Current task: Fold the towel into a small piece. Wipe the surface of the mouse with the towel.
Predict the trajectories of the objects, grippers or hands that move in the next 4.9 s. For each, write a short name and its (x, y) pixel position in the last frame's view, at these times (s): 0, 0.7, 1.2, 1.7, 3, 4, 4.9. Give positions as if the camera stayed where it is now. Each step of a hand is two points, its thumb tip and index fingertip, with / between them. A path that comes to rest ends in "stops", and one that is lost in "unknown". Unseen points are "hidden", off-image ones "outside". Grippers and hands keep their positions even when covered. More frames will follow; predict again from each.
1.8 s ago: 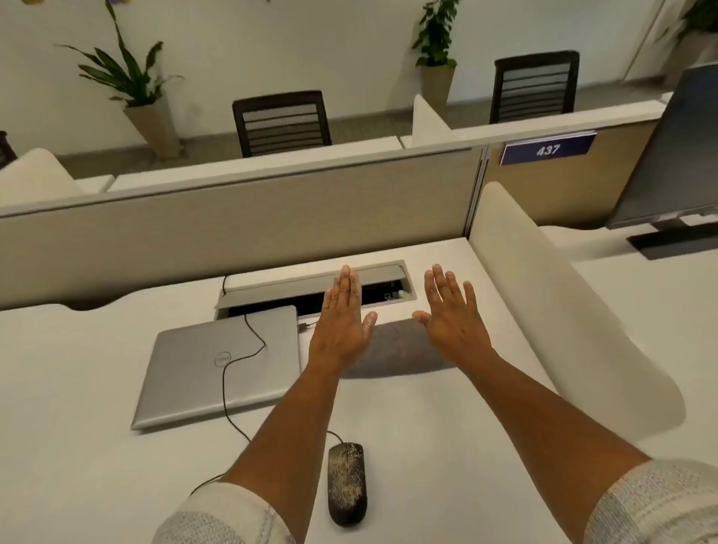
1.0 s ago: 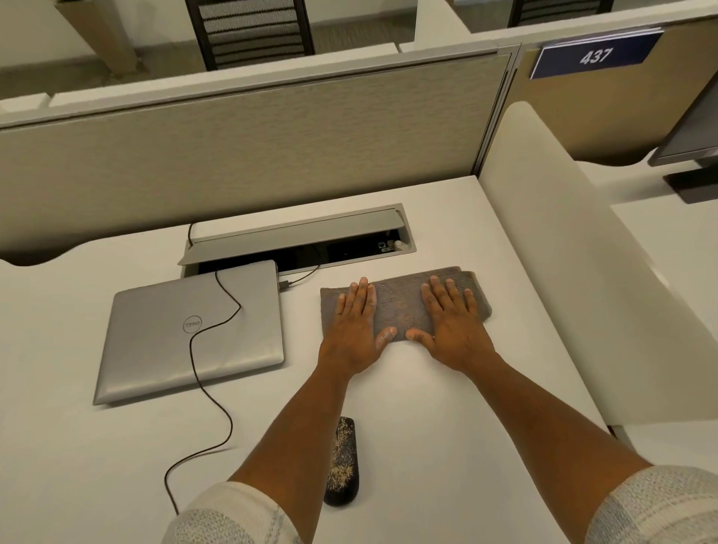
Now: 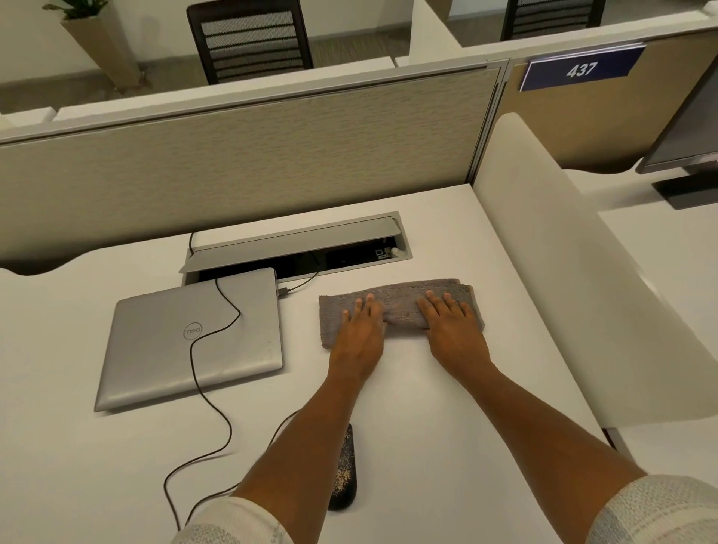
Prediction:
grey towel: (401, 312) (397, 301) (404, 359) (388, 398) (395, 432) (367, 432) (356, 434)
left hand: (380, 320)/(376, 303) (385, 290)/(376, 289) (388, 328)/(388, 291) (381, 388)/(372, 362) (333, 446)/(320, 432) (362, 493)/(314, 473) (361, 491)/(314, 476)
right hand: (429, 324)/(424, 297) (408, 286)/(403, 271) (409, 296)/(419, 283) (418, 338)/(437, 307) (410, 427)/(387, 391) (368, 432)/(369, 407) (371, 423)/(349, 410)

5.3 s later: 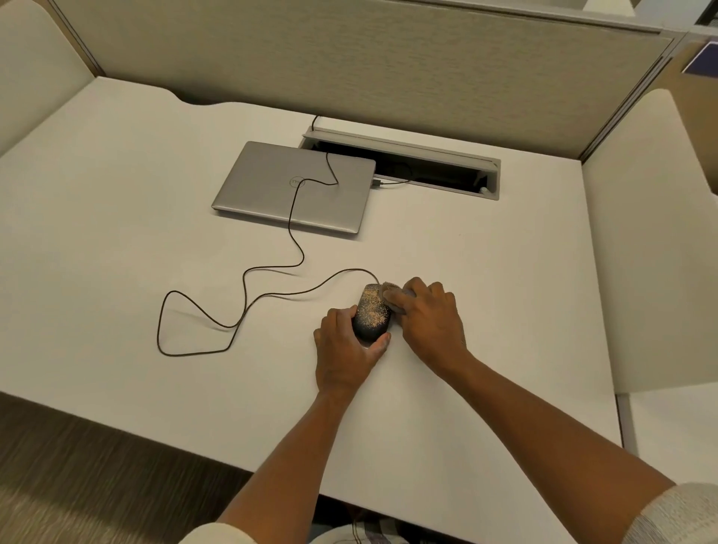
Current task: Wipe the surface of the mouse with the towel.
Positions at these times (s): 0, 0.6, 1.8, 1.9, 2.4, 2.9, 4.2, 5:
grey towel: (397, 297) (396, 298) (401, 291) (402, 285) (396, 314) (391, 307) (409, 300) (397, 313)
right hand: (407, 308)/(389, 293) (405, 314)/(391, 295) (413, 301)/(403, 281) (411, 295)/(403, 278) (396, 312)/(385, 300) (393, 312)/(380, 298) (406, 295)/(393, 294) (394, 312)/(384, 303)

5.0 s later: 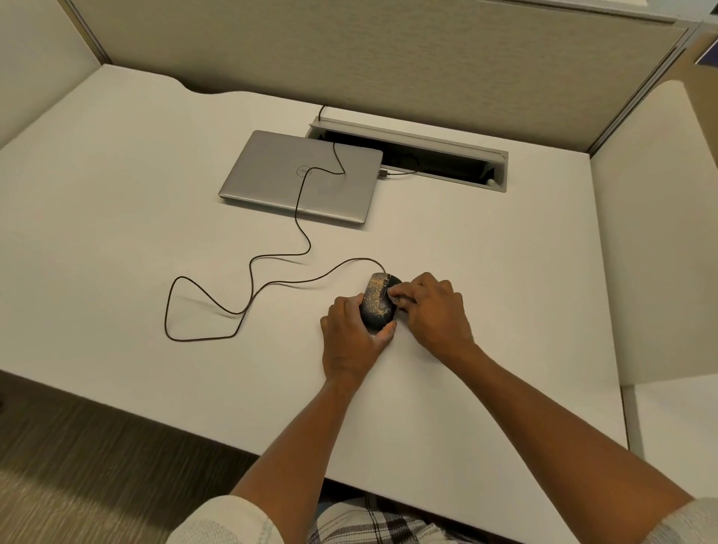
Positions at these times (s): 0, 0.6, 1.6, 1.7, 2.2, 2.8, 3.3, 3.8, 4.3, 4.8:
grey towel: (404, 302) (400, 306) (414, 298) (412, 287) (407, 311) (417, 328) (394, 271) (380, 270) stops
right hand: (401, 301)/(390, 291) (401, 303)/(383, 298) (418, 291)/(400, 287) (413, 282)/(397, 278) (404, 301)/(391, 296) (411, 309)/(396, 306) (401, 270)/(387, 269) (383, 264)/(374, 272) (377, 270)/(359, 255) (383, 269)/(370, 263)

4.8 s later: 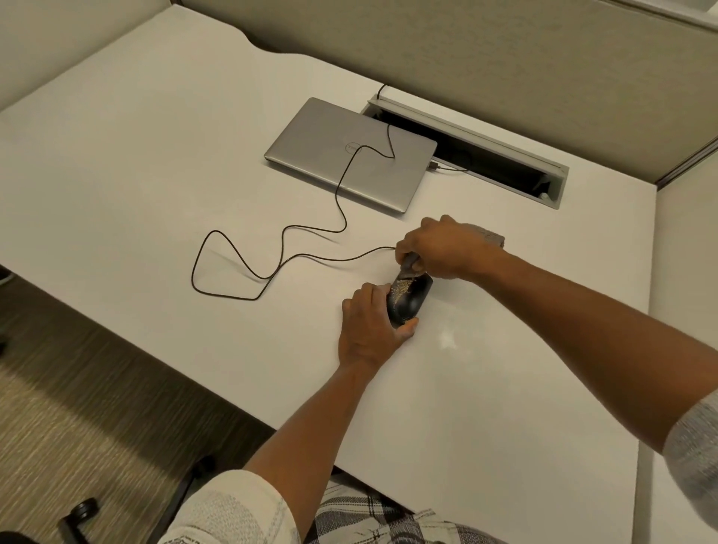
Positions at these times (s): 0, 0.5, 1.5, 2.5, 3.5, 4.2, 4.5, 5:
grey towel: (415, 262) (420, 260) (424, 255) (417, 274) (476, 307) (480, 309) (435, 282) (427, 274)
right hand: (417, 264)/(404, 255) (419, 262)/(409, 263) (430, 258)/(412, 256) (419, 272)/(404, 268) (407, 316)/(394, 311) (410, 310)/(393, 307) (429, 277)/(419, 268) (411, 280)/(416, 257)

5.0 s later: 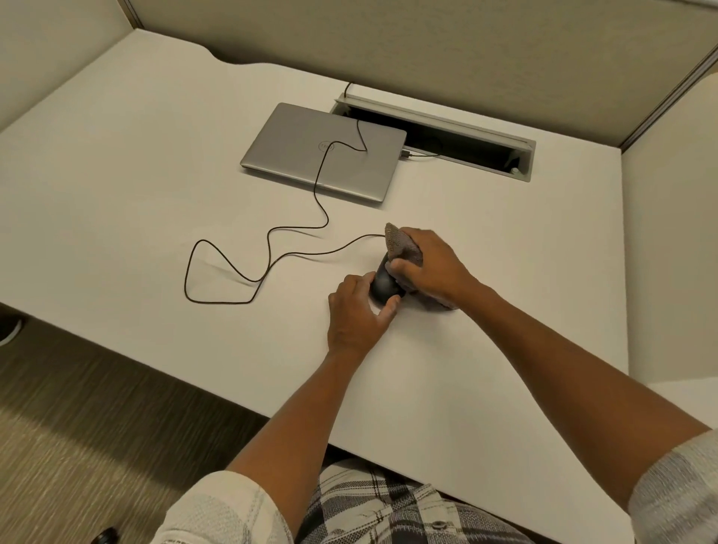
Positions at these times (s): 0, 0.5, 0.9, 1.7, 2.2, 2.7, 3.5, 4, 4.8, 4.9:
grey towel: (408, 256) (423, 272) (423, 222) (385, 273) (410, 256) (398, 299) (396, 291) (415, 266) (415, 306) (426, 289)
left hand: (395, 297)/(376, 279) (395, 298)/(375, 281) (395, 298)/(376, 279) (398, 303)/(375, 284) (401, 300)/(376, 283) (396, 301)/(378, 288) (402, 300)/(378, 288) (385, 278)/(373, 289) (388, 275)/(370, 283) (389, 272)/(374, 283)
right hand: (394, 263)/(396, 241) (411, 280)/(427, 267) (422, 244)/(437, 217) (401, 285)/(379, 263) (423, 272)/(409, 248) (419, 306)/(387, 289) (417, 300)/(386, 280) (430, 284)/(408, 257) (445, 314)/(422, 292) (456, 300)/(434, 275)

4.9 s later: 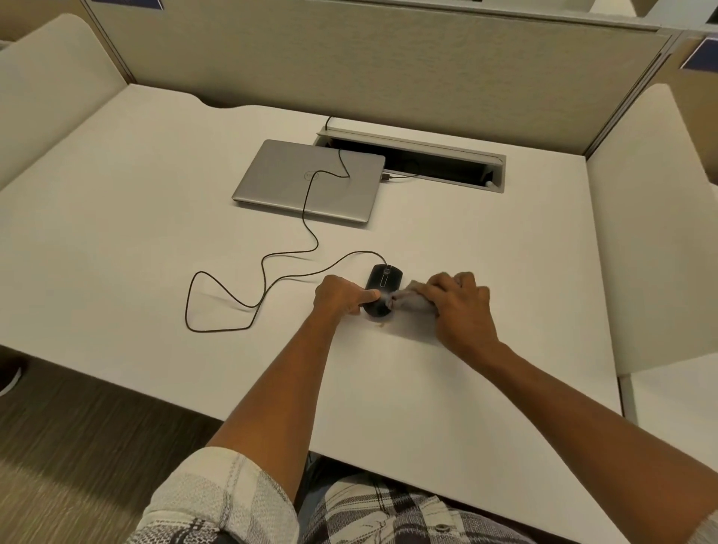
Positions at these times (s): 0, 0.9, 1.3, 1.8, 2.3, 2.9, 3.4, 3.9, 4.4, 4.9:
grey towel: (413, 299) (422, 263) (382, 254) (395, 269) (398, 237) (371, 275) (382, 304) (382, 252) (401, 292) (386, 253)
left hand: (377, 287)/(364, 299) (379, 291)/(362, 296) (392, 308)/(367, 296) stops
right hand: (442, 307)/(419, 286) (442, 270)/(421, 255) (381, 278)/(392, 245) (388, 276)/(401, 252) (394, 261)/(406, 232) (389, 286)/(373, 270) (410, 306)/(384, 298) (390, 274)/(383, 251) (404, 299)/(386, 272) (391, 269)/(381, 246)

